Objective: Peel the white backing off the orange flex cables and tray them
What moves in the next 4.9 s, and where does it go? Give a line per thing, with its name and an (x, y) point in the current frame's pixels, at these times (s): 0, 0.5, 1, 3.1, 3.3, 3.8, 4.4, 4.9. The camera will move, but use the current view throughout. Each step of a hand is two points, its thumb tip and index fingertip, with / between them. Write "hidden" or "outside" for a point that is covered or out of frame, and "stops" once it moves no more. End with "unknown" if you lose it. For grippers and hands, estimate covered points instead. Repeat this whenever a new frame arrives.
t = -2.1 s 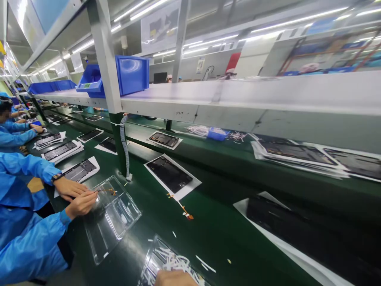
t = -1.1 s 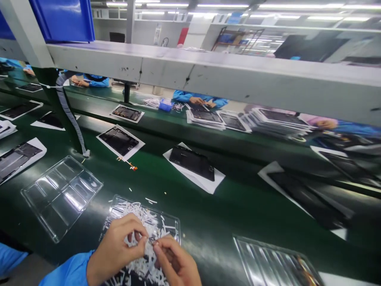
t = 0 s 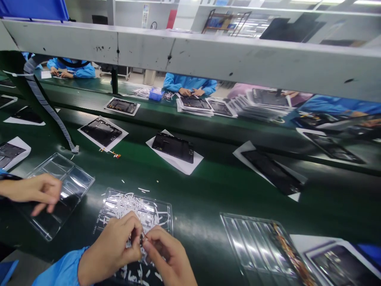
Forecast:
orange flex cable: (143, 236) (143, 231) (145, 228) hidden (148, 227) (150, 230) (152, 235) (147, 226)
left hand: (135, 236)/(138, 240) (139, 226)/(141, 231) (139, 228)/(144, 227) (131, 220)/(132, 214) (144, 227)/(148, 228) unknown
right hand: (143, 240)/(142, 249) (143, 237)/(142, 239) (145, 227)/(142, 237) (156, 239)/(151, 235) (150, 234)/(145, 233) unknown

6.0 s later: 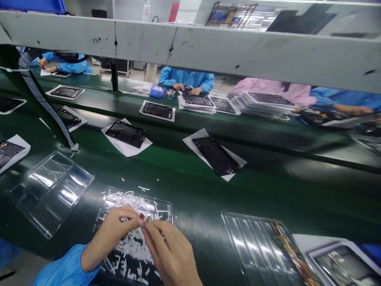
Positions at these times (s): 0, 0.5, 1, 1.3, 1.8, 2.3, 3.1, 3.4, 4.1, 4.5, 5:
orange flex cable: (145, 218) (145, 217) (136, 225) (81, 211) (43, 191) hidden hidden hidden hidden (50, 190) (50, 190)
bunch of orange flex cables: (293, 253) (293, 253) (293, 253) (293, 253) (293, 253) (293, 253) (282, 269) (280, 264) (183, 187) (139, 183) (144, 181)
left hand: (145, 219)/(144, 227) (144, 219)/(146, 232) (131, 224)/(136, 233) (73, 219)/(94, 205) unknown
right hand: (148, 229)/(143, 223) (148, 219)/(144, 218) (143, 224)/(136, 215) (80, 203)/(82, 206) (57, 187)/(60, 180) outside/(242, 275) outside outside (197, 198)/(196, 205) (151, 181)/(151, 177) (155, 187)/(154, 189)

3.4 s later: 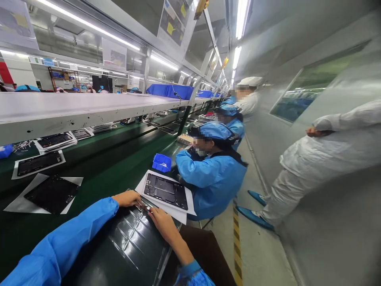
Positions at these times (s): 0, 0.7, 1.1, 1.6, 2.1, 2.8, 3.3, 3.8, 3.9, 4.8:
bunch of orange flex cables: (143, 207) (57, 237) outside outside outside outside outside stops
left hand: (143, 208)/(145, 203) (45, 245)/(48, 241) outside outside outside outside outside outside outside outside
right hand: (148, 216)/(148, 210) (62, 239)/(69, 243) (9, 282)/(12, 274) (20, 282)/(20, 285) (19, 280)/(20, 284) outside outside unknown

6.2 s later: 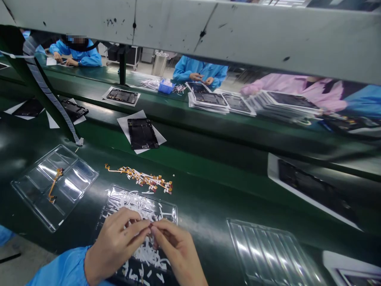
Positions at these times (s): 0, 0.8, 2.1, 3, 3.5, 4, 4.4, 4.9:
orange flex cable: (151, 226) (147, 231) (131, 209) (147, 230) (146, 228) (146, 215) stops
left hand: (142, 227)/(149, 223) (139, 221)/(144, 223) (129, 211)/(134, 211) (148, 231)/(151, 239) (145, 228)/(149, 234) (146, 216)/(143, 230) (147, 220)/(149, 228) (135, 221)/(140, 228)
right hand: (152, 228)/(147, 233) (154, 237)/(151, 245) (185, 255)/(171, 238) (161, 231)/(154, 235) (158, 231)/(152, 230) (155, 235)/(151, 241) (152, 230)/(148, 222) (162, 227)/(159, 235)

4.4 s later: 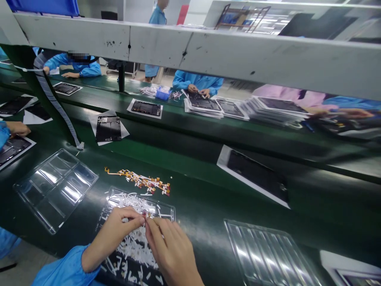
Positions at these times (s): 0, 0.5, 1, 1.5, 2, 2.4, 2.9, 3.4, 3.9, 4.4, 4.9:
orange flex cable: (145, 215) (143, 214) (72, 207) (59, 170) (56, 166) stops
orange flex cable: hidden hidden hidden hidden hidden (120, 175) (138, 213) (151, 229) (152, 225) (147, 226) (150, 223)
left hand: (145, 218)/(147, 226) (133, 220)/(138, 227) (77, 210)/(80, 216) (32, 207)/(38, 202) (72, 206)/(77, 206) (90, 199)/(94, 195) (135, 215)/(137, 210) (148, 224)/(152, 229) (147, 223)/(150, 225) (141, 223)/(146, 227) (140, 224)/(143, 225)
right hand: (149, 227)/(145, 220) (159, 225)/(156, 233) (68, 216)/(66, 213) (53, 165)/(56, 163) (106, 169)/(108, 166) (115, 172)/(115, 176) (139, 217)/(135, 216) (156, 232)/(152, 237) (155, 230)/(149, 231) (150, 232)/(144, 235) (156, 225)/(154, 233)

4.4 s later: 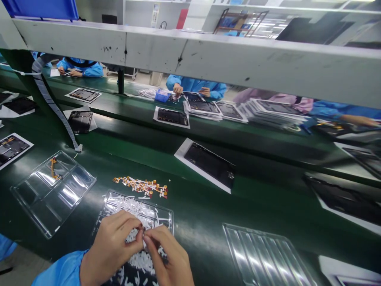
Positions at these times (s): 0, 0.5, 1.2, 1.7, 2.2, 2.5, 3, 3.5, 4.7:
orange flex cable: (143, 230) (147, 228) (144, 232) (146, 242) (144, 232) (142, 232) (145, 233) (149, 230) (145, 235)
left hand: (137, 227)/(142, 232) (136, 228)/(140, 230) (139, 228)/(143, 230) (137, 237)/(139, 244) (139, 230)/(143, 233) (134, 229)/(138, 234) (136, 228)/(141, 225) (143, 233)/(149, 230) (139, 228)/(142, 233)
right hand: (147, 237)/(141, 240) (153, 229)/(151, 238) (147, 235)/(143, 243) (150, 246)/(149, 256) (146, 234)/(144, 244) (143, 234)/(142, 245) (146, 236)/(146, 246) (149, 229)/(143, 237) (146, 233)/(140, 237)

